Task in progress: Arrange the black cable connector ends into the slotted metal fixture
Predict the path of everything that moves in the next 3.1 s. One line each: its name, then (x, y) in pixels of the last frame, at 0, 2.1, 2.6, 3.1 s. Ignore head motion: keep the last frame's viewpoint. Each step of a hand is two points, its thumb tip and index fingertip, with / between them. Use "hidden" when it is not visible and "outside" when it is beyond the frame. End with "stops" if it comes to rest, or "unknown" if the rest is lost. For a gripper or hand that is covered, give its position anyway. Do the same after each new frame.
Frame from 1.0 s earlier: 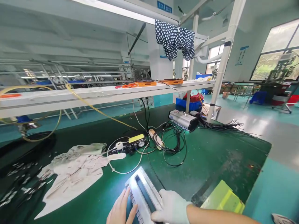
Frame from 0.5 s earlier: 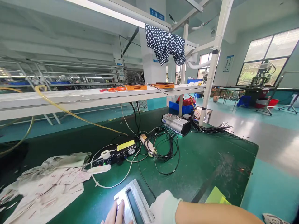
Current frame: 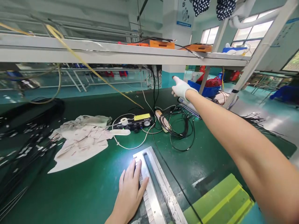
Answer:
left hand: (145, 178)/(141, 161) (136, 173)/(140, 158) (138, 169)/(142, 156) (135, 173)/(139, 157)

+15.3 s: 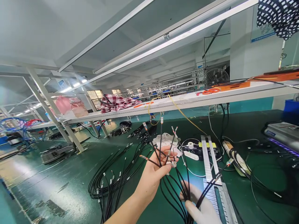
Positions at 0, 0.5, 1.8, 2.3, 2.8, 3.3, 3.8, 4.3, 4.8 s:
bundle of black cables with connectors: (178, 196) (184, 202) (175, 211) (177, 216) (171, 215) (170, 219) (160, 223) outside outside
left hand: (172, 163)/(169, 149) (173, 159)/(173, 149) (167, 154)/(169, 148) (177, 151)/(179, 160) (166, 148)/(166, 160) (176, 160)/(178, 162) (159, 152)/(158, 156) (150, 157)/(156, 166) (147, 140)/(152, 160)
right hand: (185, 199)/(180, 184) (189, 190)/(184, 178) (179, 179)/(183, 188) (175, 178)/(179, 171) (185, 156)/(187, 167) (173, 171)/(171, 164) (180, 149)/(179, 150) (183, 168)/(177, 171) (167, 166)/(170, 154)

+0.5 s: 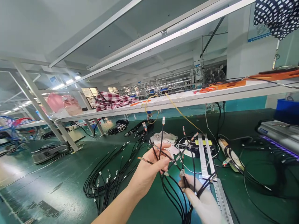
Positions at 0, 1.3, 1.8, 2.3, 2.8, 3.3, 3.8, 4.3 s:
bundle of black cables with connectors: (180, 199) (170, 208) (173, 214) (167, 213) (166, 216) (156, 221) outside outside
left hand: (169, 157)/(170, 147) (163, 152)/(165, 146) (173, 149)/(176, 157) (162, 146)/(162, 158) (173, 158)/(174, 160) (155, 151)/(154, 154) (145, 156)/(151, 165) (142, 138)/(147, 158)
right hand: (185, 187)/(180, 175) (176, 177)/(179, 186) (171, 176)/(176, 169) (182, 154)/(184, 165) (170, 169)/(167, 162) (177, 147)/(176, 148) (179, 166)/(174, 169) (163, 164)/(166, 152)

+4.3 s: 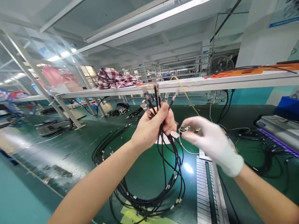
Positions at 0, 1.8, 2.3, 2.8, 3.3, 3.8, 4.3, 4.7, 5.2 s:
bundle of black cables with connectors: (154, 193) (156, 221) (145, 214) (183, 220) (207, 203) (204, 191) (197, 185) (197, 185) (193, 185)
left hand: (172, 103)/(171, 124) (122, 154)/(126, 157) (133, 165)/(135, 155) (158, 162)/(160, 151) (178, 160)/(180, 154) (182, 156)/(181, 152) (189, 141)/(189, 134) (188, 133)/(189, 134) (188, 136)/(187, 136)

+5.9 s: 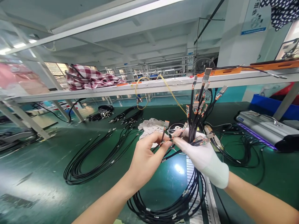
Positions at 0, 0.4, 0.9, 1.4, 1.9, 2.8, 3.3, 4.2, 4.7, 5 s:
bundle of black cables with connectors: (178, 208) (179, 211) (179, 210) (168, 189) (150, 177) (142, 183) (151, 172) (164, 161) stops
left hand: (170, 141)/(169, 144) (165, 154)/(163, 153) (175, 160)/(171, 162) (167, 136)/(163, 135) (193, 163)/(191, 157) (177, 172)/(168, 172) (174, 171)/(177, 172) (187, 159)/(189, 159) (184, 160)/(190, 157) (185, 160)/(190, 157)
right hand: (174, 136)/(174, 134) (178, 136)/(177, 135) (202, 146)/(196, 134) (229, 174)/(219, 192) outside (212, 171)/(209, 167) (210, 157)/(209, 164) (205, 151)/(203, 152) stops

